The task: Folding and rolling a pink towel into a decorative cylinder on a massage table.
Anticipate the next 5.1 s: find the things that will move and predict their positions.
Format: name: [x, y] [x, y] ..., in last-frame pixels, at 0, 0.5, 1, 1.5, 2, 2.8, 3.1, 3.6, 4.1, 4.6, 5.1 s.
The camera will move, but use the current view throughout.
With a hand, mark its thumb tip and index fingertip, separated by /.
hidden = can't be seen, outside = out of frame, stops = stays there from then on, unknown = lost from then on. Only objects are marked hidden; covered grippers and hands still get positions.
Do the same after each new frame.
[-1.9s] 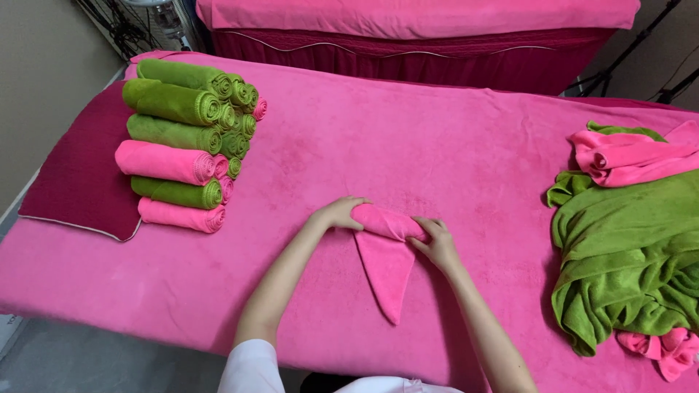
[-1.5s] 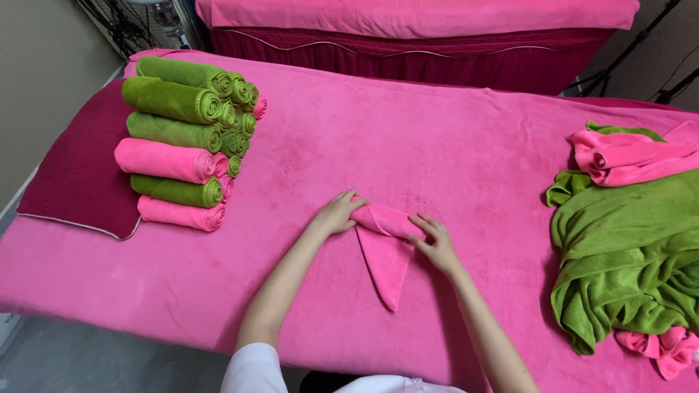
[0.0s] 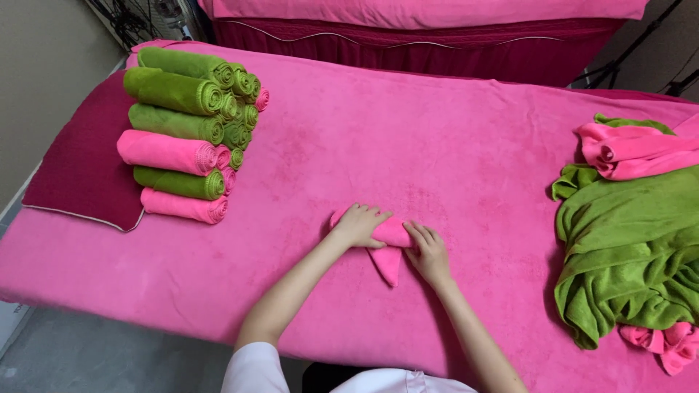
pink towel: [382, 235] [381, 233] [380, 269] [371, 289] [412, 322] [413, 320] [412, 322] [412, 324] [411, 325] [409, 326] [403, 319]
left hand: [385, 246]/[390, 214] [383, 243]/[394, 215] [389, 278]/[396, 248] [392, 261]/[391, 253] [417, 281]/[416, 272] [418, 280]/[419, 275] [419, 285]/[421, 281] [422, 287]/[424, 282] [423, 287]/[425, 286] [417, 305]/[405, 295] [412, 291]/[396, 294]
right hand: [406, 248]/[403, 223] [396, 279]/[397, 273] [425, 262]/[419, 255] [399, 255]/[399, 251] [420, 275]/[418, 266] [427, 282]/[426, 276] [427, 283]/[426, 276] [431, 283]/[429, 277] [429, 287]/[429, 282] [419, 296]/[423, 292] [406, 307]/[418, 290]

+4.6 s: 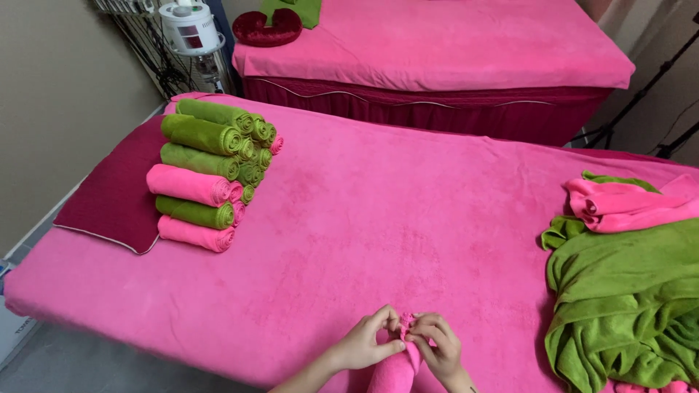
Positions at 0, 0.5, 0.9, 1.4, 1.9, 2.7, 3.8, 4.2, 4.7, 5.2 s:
pink towel: [395, 366] [391, 359] [393, 353] [388, 358] [398, 357] [390, 361] [395, 345] [410, 295] [413, 284] [416, 287]
left hand: [404, 344]/[392, 333] [401, 330]/[384, 332] [400, 338]/[382, 340] [392, 335]/[387, 338] [405, 354]/[399, 344] [407, 348]/[390, 330] [424, 318]/[421, 312] [385, 273]/[375, 267] [378, 269]/[381, 260] [402, 285]/[375, 264]
right hand: [408, 336]/[411, 332] [395, 347]/[406, 329] [397, 338]/[402, 325] [397, 343]/[395, 335] [398, 344]/[411, 353] [399, 357]/[395, 352] [420, 342]/[405, 302] [437, 314]/[440, 287] [455, 272]/[447, 259] [448, 280]/[454, 272]

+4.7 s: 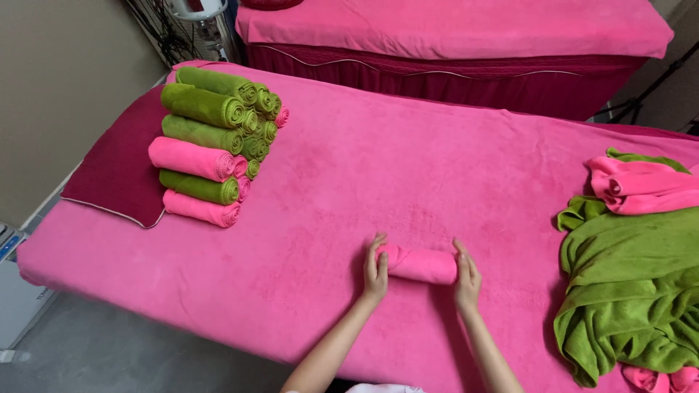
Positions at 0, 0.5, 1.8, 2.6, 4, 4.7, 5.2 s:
pink towel: [418, 265] [422, 268] [419, 273] [422, 263] [434, 269] [432, 286] [429, 286]
left hand: [383, 250]/[387, 240] [407, 266]/[380, 245] [420, 263]/[416, 253] [396, 258]/[388, 240] [402, 268]/[392, 254] [399, 268]/[391, 255] [412, 288]/[391, 293]
right hand: [462, 254]/[455, 241] [455, 263]/[462, 254] [420, 259]/[422, 259] [463, 269]/[461, 257] [480, 276]/[484, 270] [480, 283]/[481, 278] [478, 293]/[475, 286]

